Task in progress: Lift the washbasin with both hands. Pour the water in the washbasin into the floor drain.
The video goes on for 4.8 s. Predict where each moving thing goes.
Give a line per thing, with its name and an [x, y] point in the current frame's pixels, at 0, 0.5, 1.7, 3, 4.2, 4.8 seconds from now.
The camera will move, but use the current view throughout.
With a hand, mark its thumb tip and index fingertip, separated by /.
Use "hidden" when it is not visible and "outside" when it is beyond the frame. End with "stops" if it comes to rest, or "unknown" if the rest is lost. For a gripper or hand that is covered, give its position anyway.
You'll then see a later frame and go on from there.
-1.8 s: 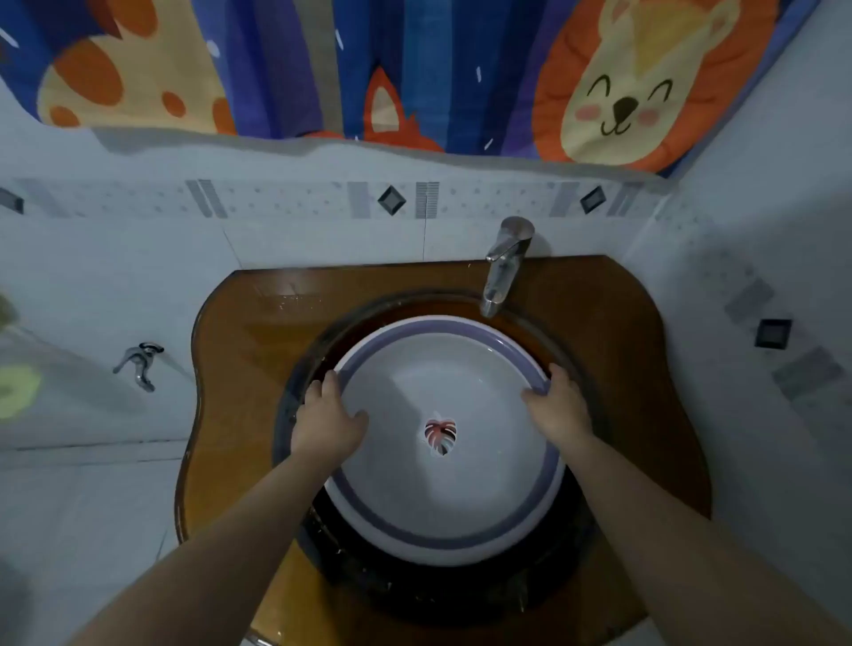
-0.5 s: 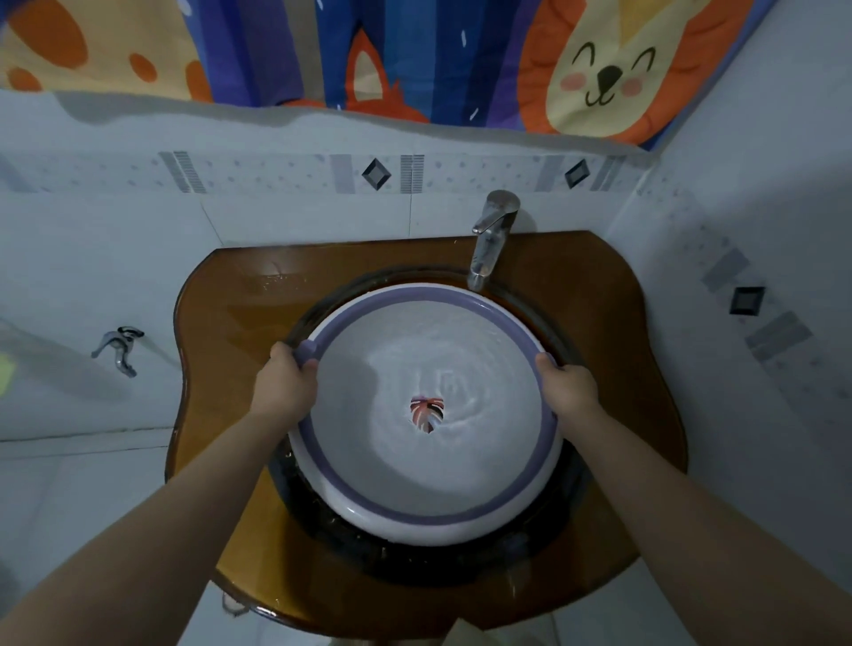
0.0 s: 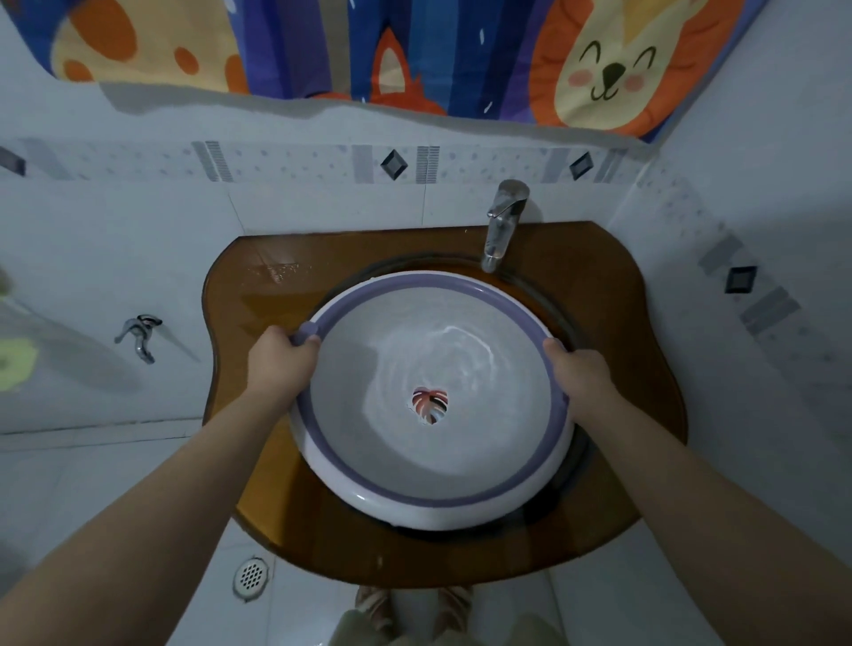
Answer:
white washbasin with purple rim: [430, 398] [394, 390] outside outside [187, 571] [191, 564]
left hand: [313, 334]/[306, 352] [223, 311]/[227, 351] outside outside outside [110, 642]/[135, 642]
right hand: [547, 339]/[552, 360] [519, 301]/[526, 326] [70, 392]/[101, 415] [54, 542]/[61, 551] [184, 501]/[195, 506] [196, 497]/[205, 501]

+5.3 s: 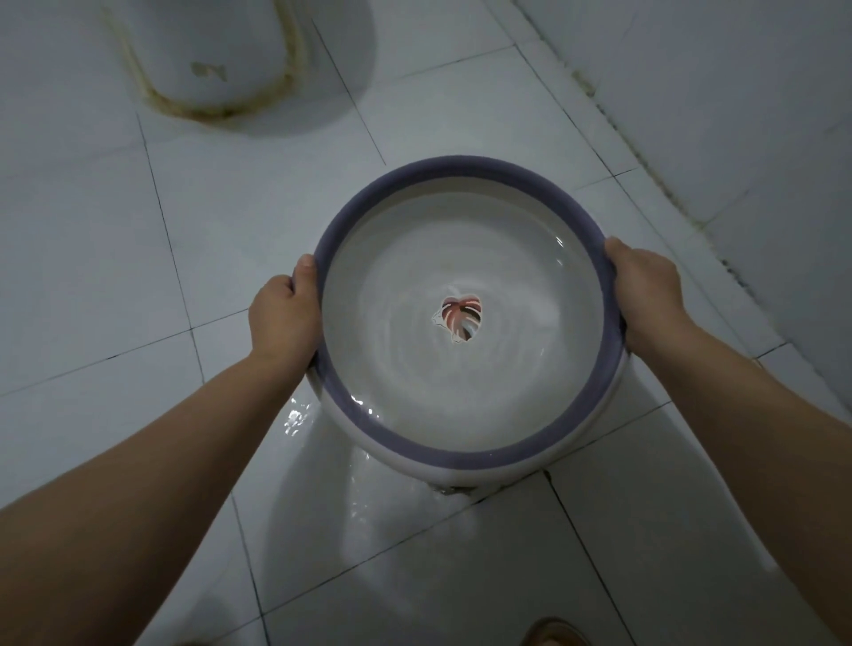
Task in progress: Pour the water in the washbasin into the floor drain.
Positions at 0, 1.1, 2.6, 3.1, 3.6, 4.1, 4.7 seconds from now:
white washbasin with purple rim: [465, 317] [473, 307] [474, 287] stops
left hand: [299, 249]/[309, 296] [307, 234]/[319, 280] [314, 222]/[325, 265] [313, 224]/[326, 265] [308, 228]/[322, 267] stops
right hand: [609, 238]/[603, 272] [631, 232]/[616, 271] [631, 217]/[618, 254] [640, 212]/[629, 252] stops

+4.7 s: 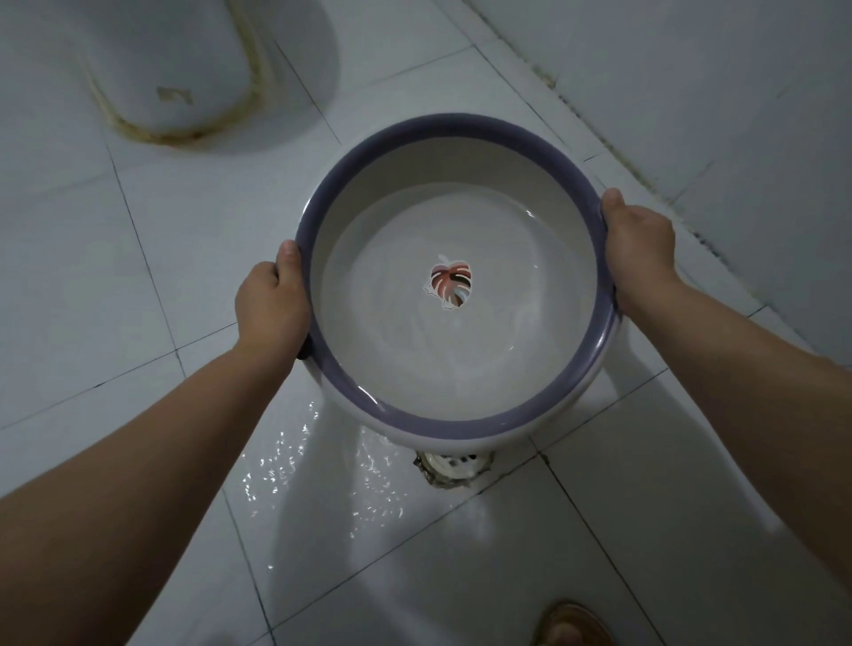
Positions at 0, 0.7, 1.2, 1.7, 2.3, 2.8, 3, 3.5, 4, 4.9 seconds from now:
left hand: [278, 238]/[297, 278] [281, 238]/[298, 284] [283, 239]/[300, 285] [281, 242]/[298, 282] [273, 247]/[295, 285] [268, 249]/[288, 286] [265, 250]/[284, 286] [262, 245]/[282, 282] [266, 246]/[286, 283] [270, 244]/[287, 283]

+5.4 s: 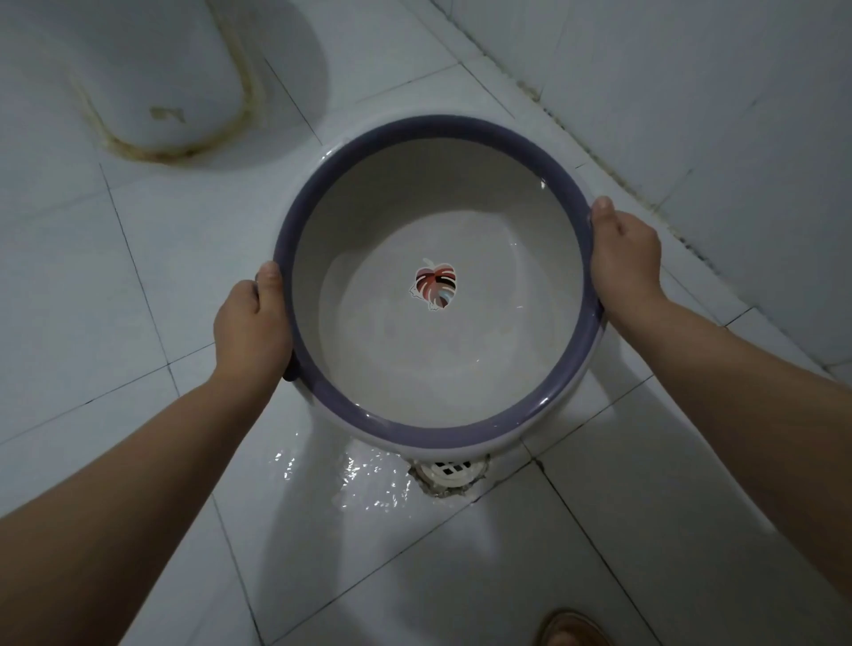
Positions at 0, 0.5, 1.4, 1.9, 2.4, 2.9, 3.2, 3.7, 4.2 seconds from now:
left hand: [258, 258]/[277, 293] [258, 258]/[278, 295] [254, 263]/[273, 300] [250, 266]/[269, 302] [251, 270]/[272, 303] [248, 269]/[269, 302] [245, 269]/[267, 301] [247, 273]/[265, 310] [250, 275]/[269, 312]

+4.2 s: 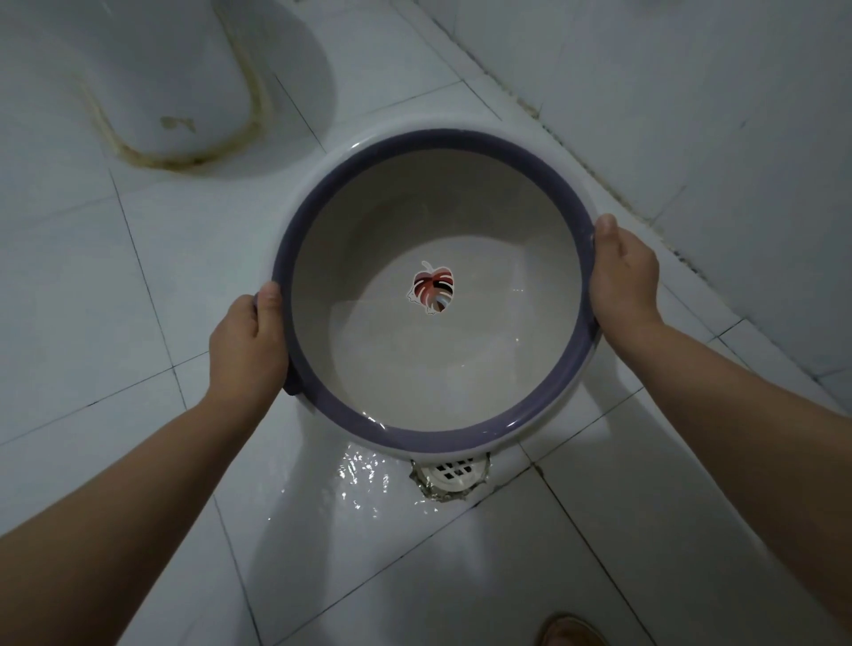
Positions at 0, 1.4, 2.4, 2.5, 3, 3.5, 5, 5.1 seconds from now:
left hand: [262, 279]/[278, 315] [267, 292]/[278, 330] [269, 301]/[282, 335] [269, 301]/[282, 335] [265, 298]/[277, 331] [261, 291]/[269, 327] [270, 306]/[258, 336] [273, 309]/[260, 337]
right hand: [605, 213]/[584, 251] [617, 223]/[593, 259] [602, 232]/[610, 274] [601, 233]/[609, 275] [599, 273]/[608, 273] [606, 272]/[615, 275] [619, 295]/[623, 297] [622, 300]/[627, 297]

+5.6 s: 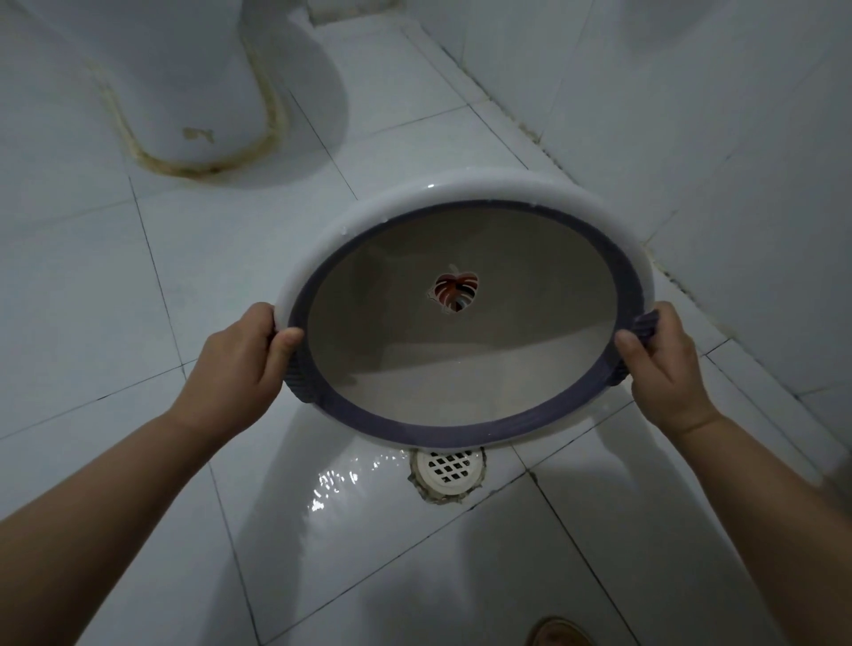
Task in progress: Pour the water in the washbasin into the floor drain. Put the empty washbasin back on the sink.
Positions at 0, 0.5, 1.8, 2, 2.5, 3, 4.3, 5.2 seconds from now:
white washbasin with purple rim: [461, 306] [467, 320] [474, 325] [474, 325] [456, 317] [428, 312] outside hidden
left hand: [298, 325]/[277, 341] [303, 352]/[279, 362] [306, 373]/[268, 375] [307, 373]/[268, 374] [291, 359]/[261, 357] [265, 282]/[273, 296] outside unknown
right hand: [618, 329]/[627, 329] [625, 346]/[639, 346] [632, 378]/[644, 359] [632, 382]/[644, 362] [620, 355]/[630, 351] [581, 286]/[581, 282] outside unknown

